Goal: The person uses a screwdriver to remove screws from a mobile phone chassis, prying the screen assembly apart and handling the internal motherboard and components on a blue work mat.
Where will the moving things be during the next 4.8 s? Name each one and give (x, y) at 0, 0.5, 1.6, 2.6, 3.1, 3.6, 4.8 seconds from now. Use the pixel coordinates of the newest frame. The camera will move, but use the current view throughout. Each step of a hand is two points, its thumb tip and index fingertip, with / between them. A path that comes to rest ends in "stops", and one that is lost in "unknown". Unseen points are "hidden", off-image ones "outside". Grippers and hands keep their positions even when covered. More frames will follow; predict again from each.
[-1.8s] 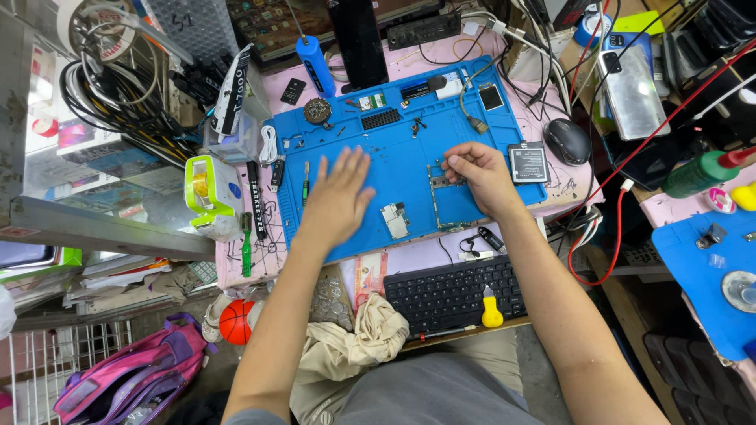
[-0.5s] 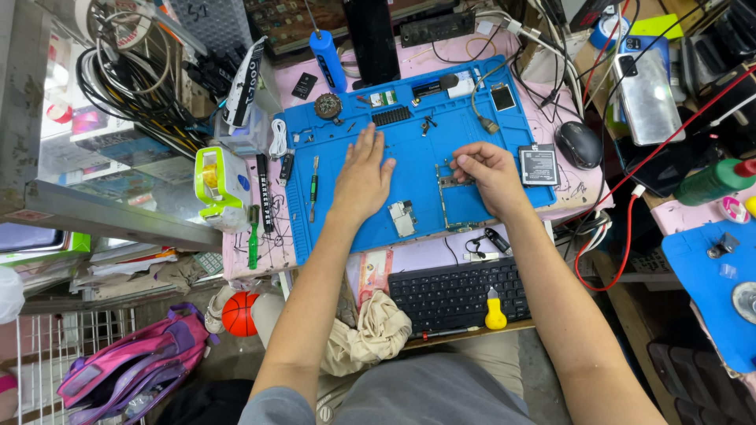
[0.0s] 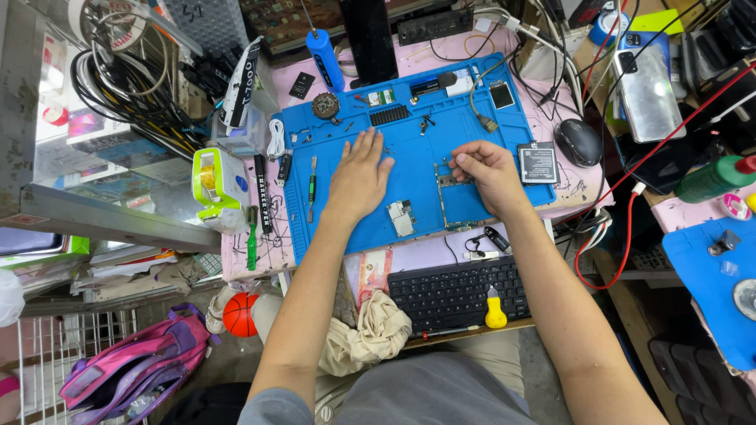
left hand: (392, 163)/(379, 136) (407, 166)/(399, 138) (377, 176)/(380, 153) (369, 153)/(373, 145) (313, 94)/(323, 86) (312, 88)/(321, 82) (360, 164)/(367, 160)

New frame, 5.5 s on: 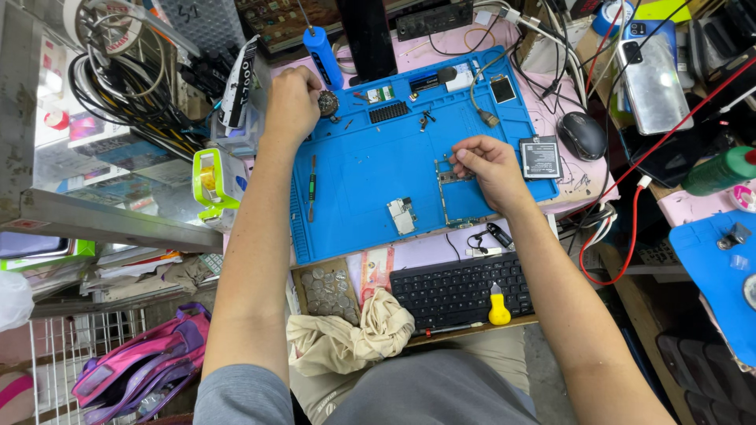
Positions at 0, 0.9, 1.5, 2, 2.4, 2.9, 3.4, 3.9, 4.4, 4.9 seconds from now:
left hand: (314, 92)/(315, 88) (363, 171)/(368, 161) (352, 164)/(357, 162) (355, 158)/(356, 153) (310, 101)/(312, 97) (319, 108)/(318, 98) (352, 161)/(342, 156) (307, 84)/(306, 80) (384, 174)/(384, 168) (380, 182)/(381, 180)
right hand: (461, 153)/(457, 150) (462, 153)/(457, 150) (460, 154)/(457, 151) (460, 154)/(456, 152) (460, 153)/(456, 151) (462, 152)/(459, 150) (462, 154)/(458, 151) (464, 153)/(459, 150) (468, 150)/(463, 147) (489, 157)/(488, 149)

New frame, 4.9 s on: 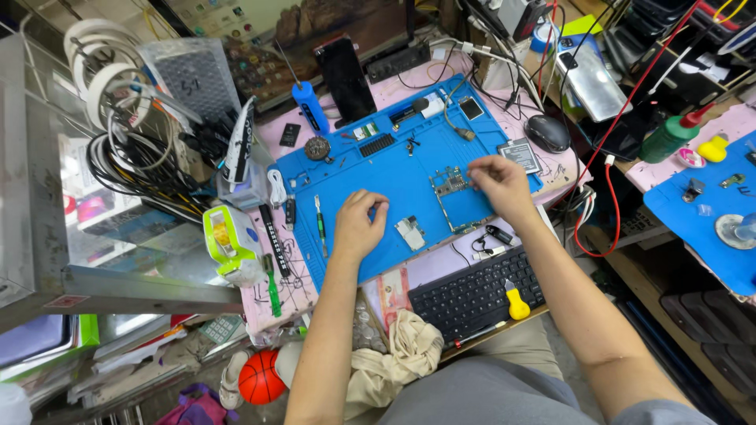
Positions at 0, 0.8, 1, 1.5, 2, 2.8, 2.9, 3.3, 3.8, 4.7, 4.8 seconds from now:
L-shaped phone motherboard: (449, 187) (425, 190) (426, 188) (422, 187) stops
left hand: (385, 205)/(385, 203) (384, 205)/(385, 192) (390, 205)/(387, 178) (405, 193)/(405, 180) (407, 202)/(406, 181) (404, 201)/(401, 185) stops
right hand: (474, 168)/(471, 161) (434, 199)/(427, 166) (436, 198)/(428, 165) (432, 197)/(423, 165) (434, 200)/(423, 164) (435, 187)/(435, 176) stops

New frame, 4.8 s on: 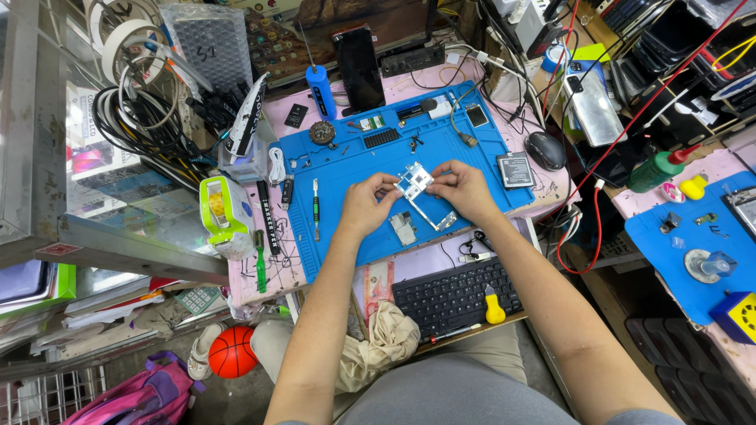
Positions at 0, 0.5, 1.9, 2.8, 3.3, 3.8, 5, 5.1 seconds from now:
L-shaped phone motherboard: (416, 184) (417, 185) (417, 185) (417, 185) (424, 171) stops
left hand: (400, 194)/(398, 182) (403, 198)/(401, 182) (403, 197)/(400, 179) (400, 193)/(400, 179) (396, 188)/(394, 167) (390, 184)/(391, 172) (393, 262)/(401, 255) (438, 362)/(443, 344)
right hand: (431, 187)/(433, 175) (433, 189)/(434, 177) (431, 187)/(433, 176) (432, 187)/(434, 176) (436, 180)/(442, 170) (442, 177)/(444, 167) stops

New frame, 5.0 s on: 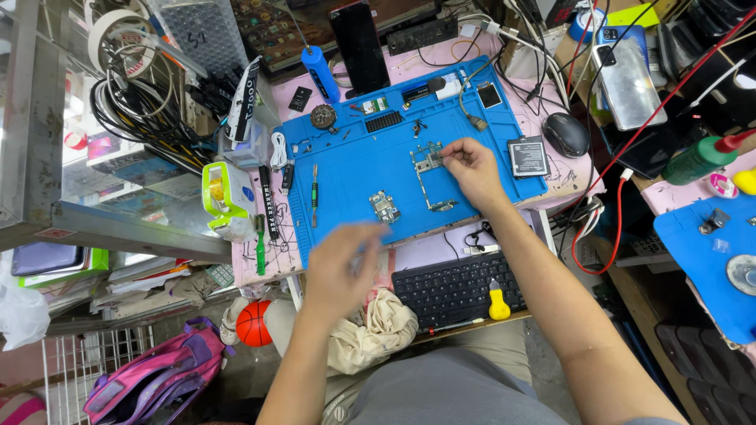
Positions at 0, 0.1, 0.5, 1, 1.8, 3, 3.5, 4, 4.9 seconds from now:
small silver metal shield plate: (384, 208) (384, 208) (384, 208) (373, 214) (373, 210) (367, 201) (368, 200) (361, 195) (361, 195)
left hand: (375, 255)/(382, 248) (402, 362)/(407, 346) (391, 422)/(413, 411) (386, 223)/(370, 196) (375, 215)/(369, 210) (374, 197)/(364, 178) (367, 193)/(363, 187) stops
right hand: (446, 159)/(443, 154) (446, 161)/(443, 155) (446, 161)/(444, 155) (443, 162)/(441, 157) (457, 225)/(457, 216) (434, 210)/(438, 194) (447, 165)/(448, 144) (437, 174)/(443, 158) (437, 176)/(437, 161)

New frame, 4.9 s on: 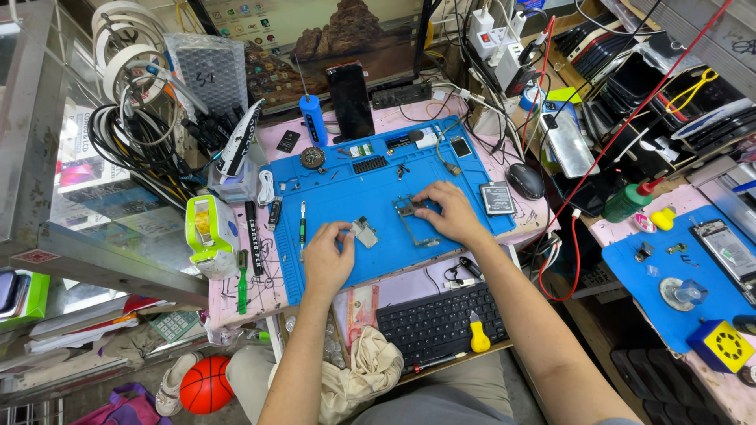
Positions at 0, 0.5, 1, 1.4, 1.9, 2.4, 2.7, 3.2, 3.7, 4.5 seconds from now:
left hand: (350, 234)/(349, 227) (350, 235)/(349, 228) (350, 236)/(349, 228) (350, 235)/(350, 229) (376, 229)/(374, 214) (404, 219)/(395, 190) (403, 219)/(394, 192) (400, 218)/(392, 193) (399, 217)/(393, 193) (414, 264)/(418, 259)
right hand: (417, 216)/(417, 202) (416, 208)/(415, 200) (420, 210)/(418, 199) (425, 206)/(422, 197) (426, 206)/(423, 192) (428, 207)/(431, 197) (428, 208)/(432, 192) (425, 208)/(424, 196) (433, 200)/(438, 192) (533, 294)/(536, 290)

